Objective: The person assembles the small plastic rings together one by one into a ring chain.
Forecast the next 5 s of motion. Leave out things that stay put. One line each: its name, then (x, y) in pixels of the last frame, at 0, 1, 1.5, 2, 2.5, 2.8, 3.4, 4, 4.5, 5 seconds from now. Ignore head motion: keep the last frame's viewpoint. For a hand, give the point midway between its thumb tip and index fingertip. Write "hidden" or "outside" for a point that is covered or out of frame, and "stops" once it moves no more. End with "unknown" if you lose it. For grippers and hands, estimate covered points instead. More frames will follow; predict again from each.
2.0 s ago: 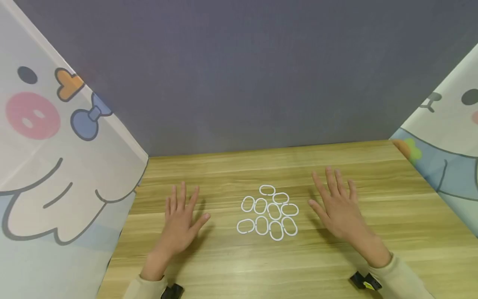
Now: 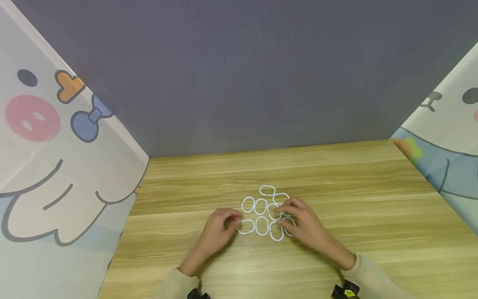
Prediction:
white plastic oval ring: (246, 227) (247, 229) (246, 231) (245, 227) (242, 221) (242, 220) (248, 218) (252, 218) stops
white plastic oval ring: (276, 231) (276, 231) (279, 234) (280, 235) (280, 235) (280, 231) (275, 225) (265, 225) stops
right hand: (278, 222) (275, 230) (278, 230) (278, 231) (278, 230) (280, 226) (275, 221) (265, 221) stops

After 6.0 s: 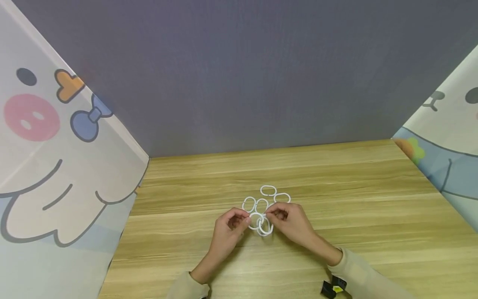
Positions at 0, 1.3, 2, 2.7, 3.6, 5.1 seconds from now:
white plastic oval ring: (265, 224) (262, 207) (260, 213) (256, 217) (250, 218) (251, 218)

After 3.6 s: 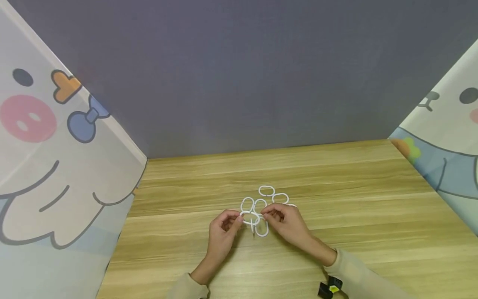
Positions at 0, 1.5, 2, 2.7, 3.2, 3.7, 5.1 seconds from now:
white plastic oval ring: (261, 227) (265, 228) (267, 230) (267, 227) (267, 219) (267, 218) (262, 222)

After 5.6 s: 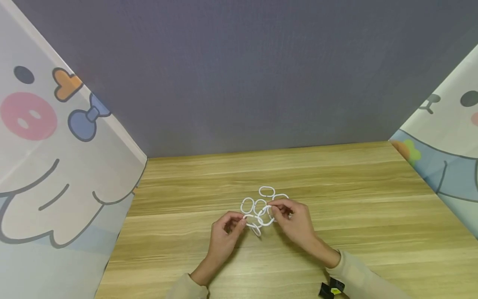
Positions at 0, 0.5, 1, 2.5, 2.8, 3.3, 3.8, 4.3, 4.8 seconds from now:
white plastic oval ring: (253, 222) (251, 223) (253, 228) (256, 230) (255, 232) (251, 234) stops
white plastic oval ring: (266, 216) (265, 213) (262, 214) (255, 222) (254, 224) stops
left hand: (246, 224) (245, 230) (249, 238) (245, 228) (245, 228) (241, 232) stops
right hand: (270, 211) (271, 209) (269, 214) (263, 225) (262, 229) (274, 228) (288, 225) stops

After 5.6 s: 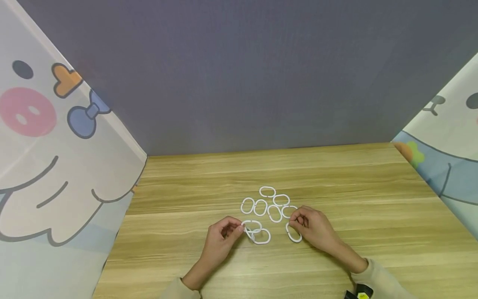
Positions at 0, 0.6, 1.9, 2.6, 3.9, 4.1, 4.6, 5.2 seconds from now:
white plastic oval ring: (261, 237) (262, 237) (261, 237) (262, 237) (259, 238) (259, 238) (259, 246) (258, 246)
white plastic oval ring: (251, 235) (251, 235) (251, 235) (252, 235) (251, 234) (252, 234) (262, 237) (259, 237)
white plastic oval ring: (252, 227) (251, 227) (252, 227) (252, 227) (250, 226) (252, 228) (256, 235) (257, 236)
white plastic oval ring: (294, 232) (292, 228) (264, 220) (258, 222) (265, 221) (266, 221) (264, 226) (257, 231)
right hand: (293, 229) (291, 224) (264, 214) (258, 219) (268, 219) (270, 220) (271, 227) (265, 235)

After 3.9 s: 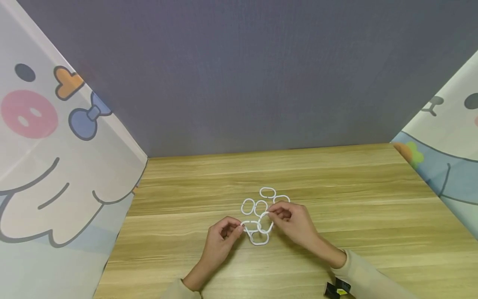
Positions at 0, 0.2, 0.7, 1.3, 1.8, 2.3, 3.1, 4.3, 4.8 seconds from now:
white plastic oval ring: (252, 234) (252, 235) (262, 237) stops
white plastic oval ring: (250, 227) (252, 228) (257, 236) stops
white plastic oval ring: (265, 222) (266, 222) (264, 227) (257, 231) stops
right hand: (269, 219) (271, 220) (271, 228) (266, 236) (265, 237) (280, 216) (298, 209) (299, 215) (301, 215)

